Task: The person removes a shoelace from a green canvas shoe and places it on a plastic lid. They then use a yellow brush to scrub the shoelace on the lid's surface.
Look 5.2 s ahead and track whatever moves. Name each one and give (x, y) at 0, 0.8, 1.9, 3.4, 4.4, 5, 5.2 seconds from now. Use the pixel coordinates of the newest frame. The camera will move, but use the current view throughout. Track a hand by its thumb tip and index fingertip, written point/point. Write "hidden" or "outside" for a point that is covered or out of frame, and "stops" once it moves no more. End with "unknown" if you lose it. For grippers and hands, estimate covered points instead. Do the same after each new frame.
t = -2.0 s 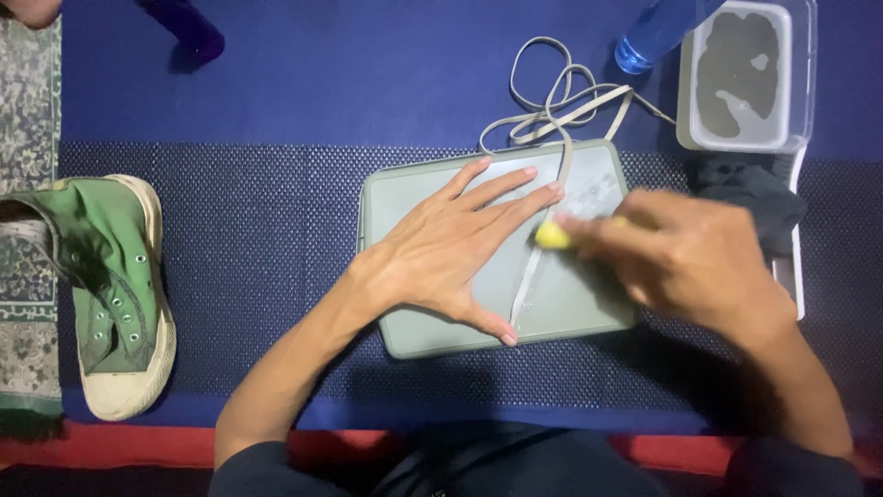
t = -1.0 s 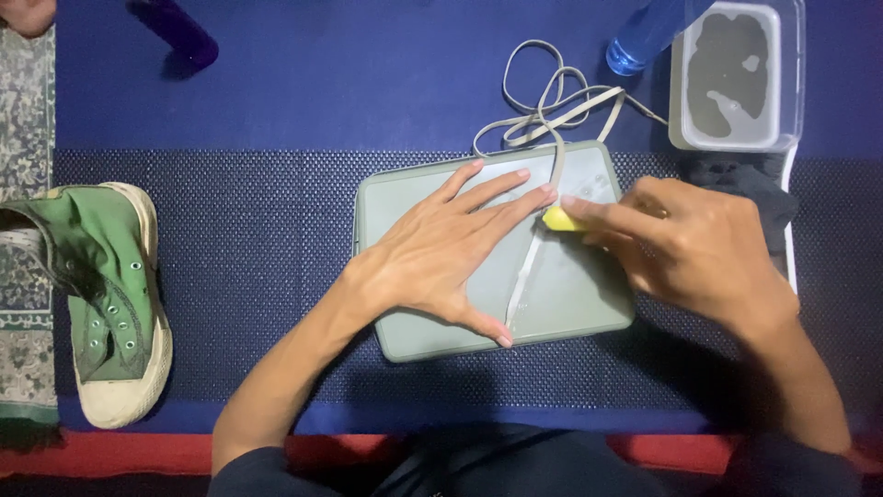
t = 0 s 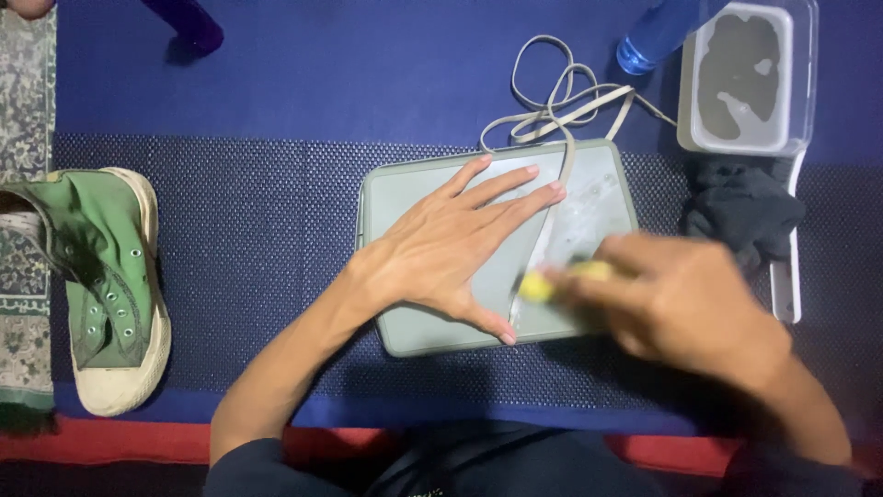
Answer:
yellow brush: (568, 279) (573, 192) (603, 214) (660, 243) (592, 255) (567, 301) (562, 304)
off-white flat shoelace: (568, 142) (573, 124) (579, 135) (590, 143) (587, 139) (593, 133) (595, 132)
left hand: (511, 346)/(558, 191) (493, 326)/(478, 328) (494, 310)/(505, 301) (526, 291)/(536, 243) (523, 345)/(577, 173) (518, 341)/(579, 175) (518, 349)/(577, 175)
right hand: (579, 296)/(547, 271) (605, 187)/(572, 184) (594, 182)/(592, 180) (689, 249)/(649, 221) (608, 288)/(564, 261) (593, 309)/(541, 282) (600, 311)/(543, 279)

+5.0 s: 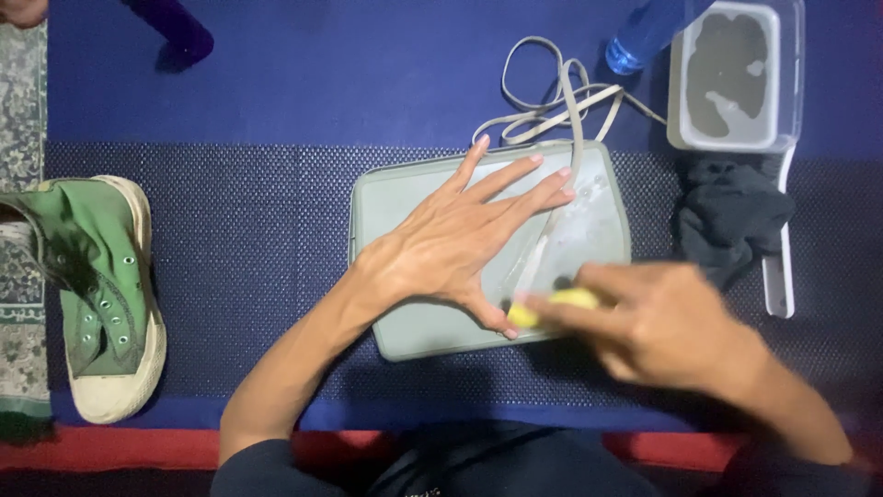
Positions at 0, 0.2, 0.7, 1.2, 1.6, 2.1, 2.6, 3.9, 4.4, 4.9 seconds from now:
yellow brush: (555, 305) (550, 309) (554, 301) (578, 253) (569, 269) (576, 248) (578, 221) (567, 266) (572, 257) (573, 259)
left hand: (508, 346)/(564, 181) (508, 353)/(562, 180) (504, 358)/(563, 183) (510, 357)/(566, 186) (512, 358)/(568, 184) (512, 357)/(567, 181) (509, 360)/(566, 184) stops
right hand: (581, 313)/(528, 287) (589, 315)/(531, 283) (583, 315)/(528, 282) (601, 285)/(552, 249) (599, 280)/(551, 244) (593, 265)/(551, 234) (599, 262)/(558, 223) (605, 276)/(553, 245) (585, 270)/(551, 237) (591, 274)/(550, 242)

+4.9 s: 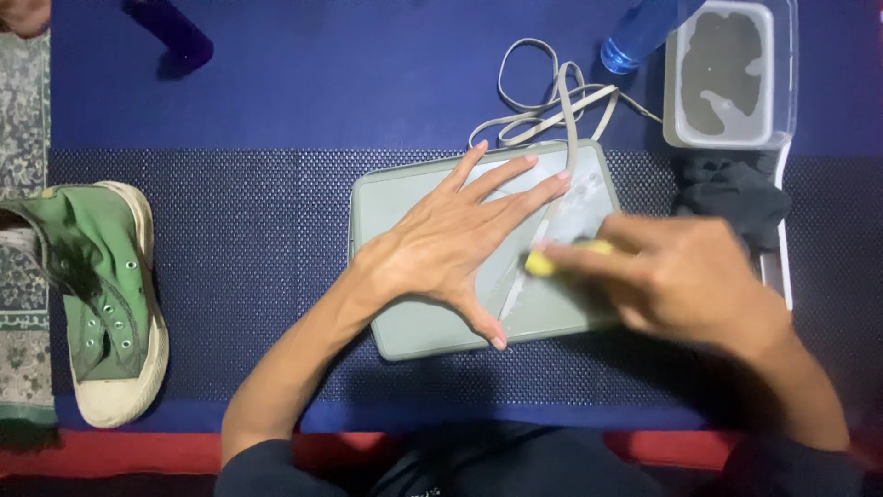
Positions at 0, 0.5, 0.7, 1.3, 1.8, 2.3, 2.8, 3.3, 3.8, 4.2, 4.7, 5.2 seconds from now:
yellow brush: (568, 257) (568, 250) (563, 262) (572, 216) (575, 219) (579, 234) (570, 251) (562, 262) (558, 269) (576, 227) (571, 243) (553, 279)
left hand: (504, 362)/(561, 182) (500, 366)/(560, 184) (497, 368)/(562, 186) (492, 370)/(561, 185) (492, 372)/(564, 188) (488, 372)/(566, 189) stops
right hand: (587, 271)/(545, 240) (580, 266)/(546, 233) (589, 265)/(545, 238) (594, 248)/(558, 213) (603, 242)/(561, 208) (601, 254)/(558, 218) (600, 262)/(552, 230) (592, 270)/(545, 237) (591, 277)/(542, 242) (600, 253)/(556, 218) (610, 265)/(555, 222) (596, 291)/(537, 258)

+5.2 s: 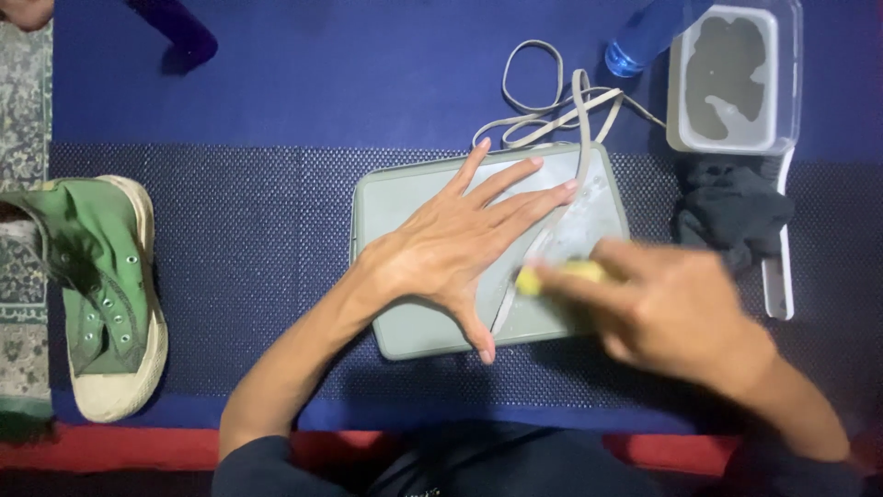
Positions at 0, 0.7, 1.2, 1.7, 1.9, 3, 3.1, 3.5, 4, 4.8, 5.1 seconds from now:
yellow brush: (560, 277) (546, 300) (534, 330) (543, 303) (550, 289) (578, 221) (568, 261) (577, 236) (574, 250) (576, 241) (587, 213)
right hand: (603, 290)/(545, 256) (588, 316)/(522, 284) (566, 334)/(504, 314) (579, 312)/(520, 285) (600, 306)/(535, 263) (609, 263)/(569, 221) (599, 270)/(556, 236) (609, 260)/(567, 216) (614, 272)/(570, 226) (600, 251)/(553, 226) (612, 246)/(571, 213)

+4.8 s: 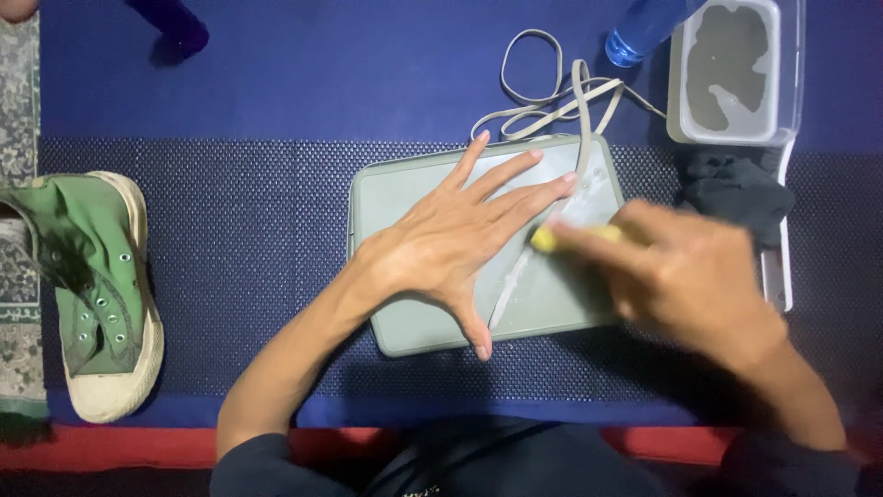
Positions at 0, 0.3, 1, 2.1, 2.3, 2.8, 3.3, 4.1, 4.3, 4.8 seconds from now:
yellow brush: (574, 237) (585, 209) (576, 217) (533, 322) (536, 312) (547, 291) (563, 267) (558, 278) (573, 250) (571, 253)
left hand: (483, 371)/(567, 182) (483, 374)/(568, 184) (481, 373)/(567, 186) (481, 372)/(567, 185) (484, 372)/(569, 184) (483, 374)/(568, 187) (490, 371)/(572, 183) (512, 358)/(572, 207) (508, 361)/(570, 201) (505, 363)/(567, 198)
right hand: (598, 247)/(551, 222) (610, 243)/(569, 210) (612, 255)/(564, 219) (569, 319)/(509, 299) (576, 316)/(514, 289) (594, 301)/(533, 263) (603, 284)/(549, 245) (609, 299)/(547, 255) (603, 275)/(554, 233) (601, 272)/(558, 229)

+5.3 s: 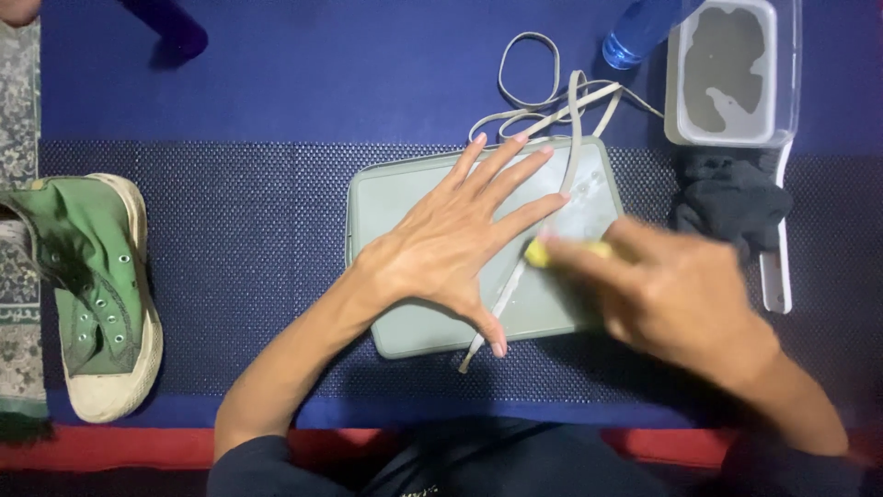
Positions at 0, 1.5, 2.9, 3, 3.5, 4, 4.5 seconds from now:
yellow brush: (568, 253) (573, 250) (559, 280) (577, 247) (567, 263) (575, 244) (573, 231)
right hand: (604, 264)/(557, 225) (590, 262)/(554, 230) (599, 281)/(547, 251) (600, 274)/(550, 246) (603, 306)/(533, 271) (599, 284)/(544, 251) (595, 267)/(556, 230)

